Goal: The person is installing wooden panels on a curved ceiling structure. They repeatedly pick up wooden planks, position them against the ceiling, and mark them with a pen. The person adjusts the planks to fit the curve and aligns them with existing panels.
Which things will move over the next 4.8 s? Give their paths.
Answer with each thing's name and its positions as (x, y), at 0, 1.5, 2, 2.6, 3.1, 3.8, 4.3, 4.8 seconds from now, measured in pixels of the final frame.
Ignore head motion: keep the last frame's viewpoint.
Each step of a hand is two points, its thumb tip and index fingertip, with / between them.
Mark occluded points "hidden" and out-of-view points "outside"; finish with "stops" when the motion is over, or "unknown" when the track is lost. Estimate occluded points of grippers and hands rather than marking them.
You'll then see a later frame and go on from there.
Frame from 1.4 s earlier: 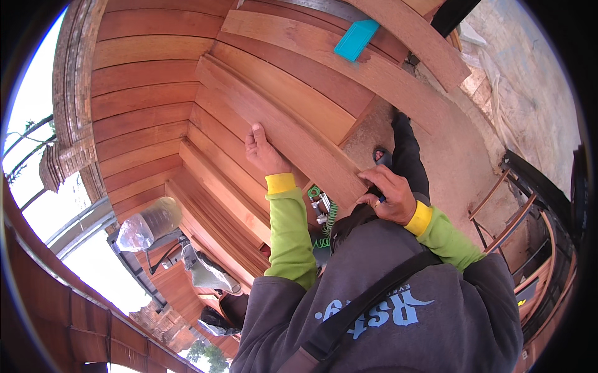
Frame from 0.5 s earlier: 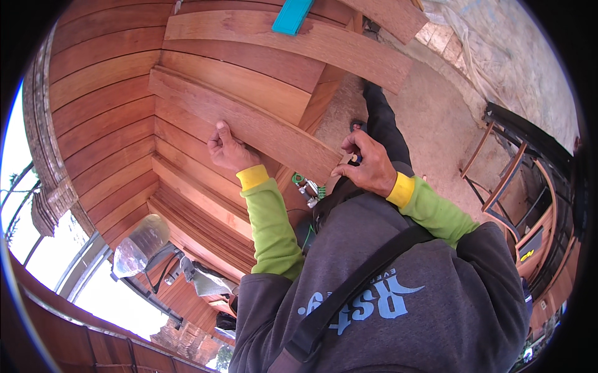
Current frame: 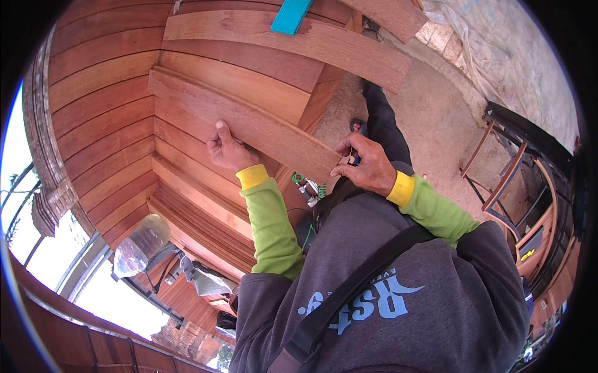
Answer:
reddish-brown wooden plank: (245, 121) (237, 112) (237, 107) (230, 105) (228, 106) (237, 107) (248, 113) (248, 112)
blue pencil: (354, 159) (365, 154) (196, 67) (158, 62) (194, 74) (272, 109) (224, 88) (305, 124)
left hand: (220, 122)/(222, 130) (202, 87)/(177, 97) (206, 88)/(181, 96) (208, 89)/(183, 97) (208, 91)/(183, 98) (202, 89)/(181, 96) stops
right hand: (333, 174)/(342, 150) (348, 169)/(354, 145) (210, 71)/(206, 66) (166, 61)/(166, 59) (157, 58)/(157, 54) (283, 106)/(282, 102) (243, 90)/(240, 87) (319, 134)/(320, 127)

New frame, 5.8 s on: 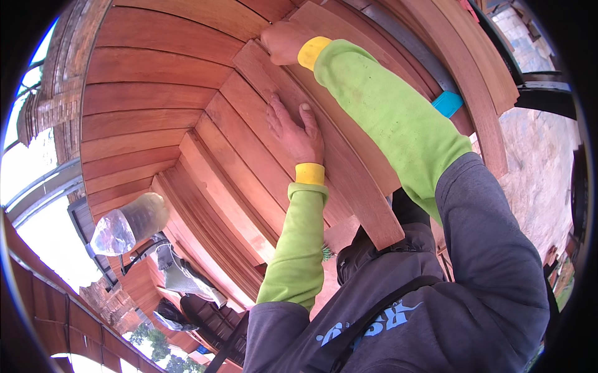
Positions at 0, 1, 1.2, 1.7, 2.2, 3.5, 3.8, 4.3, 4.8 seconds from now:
reddish-brown wooden plank: (327, 142) (325, 145) (328, 149) (311, 168) (290, 197) (295, 206) stops
pinkish wooden plank: hidden hidden hidden (327, 149) (315, 256) (219, 229) (221, 230) (227, 241) (231, 241)
blue pencil: hidden hidden (326, 113) (405, 197) (399, 275) (349, 289) (357, 282) (343, 282) (351, 258)
left hand: (305, 105)/(272, 96) (304, 109)/(271, 99) (304, 105)/(270, 97) (295, 122)/(251, 120) (281, 179)/(289, 163) (261, 246)/(245, 250) (259, 244)/(239, 247) (271, 260)/(260, 259) (291, 264)/(277, 265)
right hand: (283, 58)/(283, 55) (263, 44)/(262, 40) (335, 112)/(334, 106) (402, 206)/(403, 203) (384, 283)/(388, 278) (346, 296)/(346, 283) (351, 289)/(352, 276) (339, 289)/(341, 276) (349, 265)/(350, 261)

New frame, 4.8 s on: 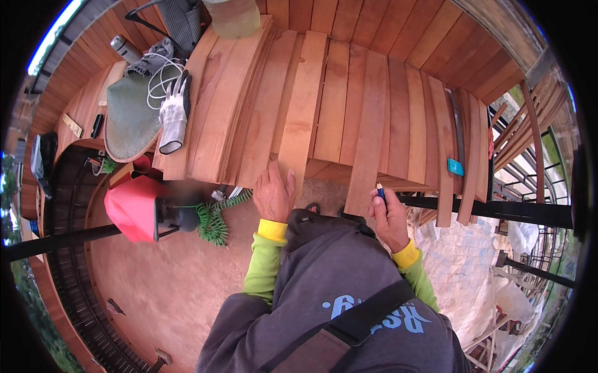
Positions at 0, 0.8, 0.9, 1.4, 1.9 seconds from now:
reddish-brown wooden plank: (371, 131) (371, 131) (371, 131) (370, 133) (434, 160)
light tan wooden plank: (303, 110) (301, 99) (301, 103) (309, 114) (370, 127)
blue pencil: (381, 193) (380, 199) (378, 197) (374, 185) (411, 231)
left hand: (292, 173)/(275, 163) (297, 165)/(271, 148) (297, 161)/(276, 148) (305, 143)/(303, 145) (369, 178)/(361, 173)
right hand: (376, 197)/(372, 198) (374, 196)/(375, 197) (372, 193)/(374, 197) (369, 178)/(362, 187) (409, 221)/(403, 228)

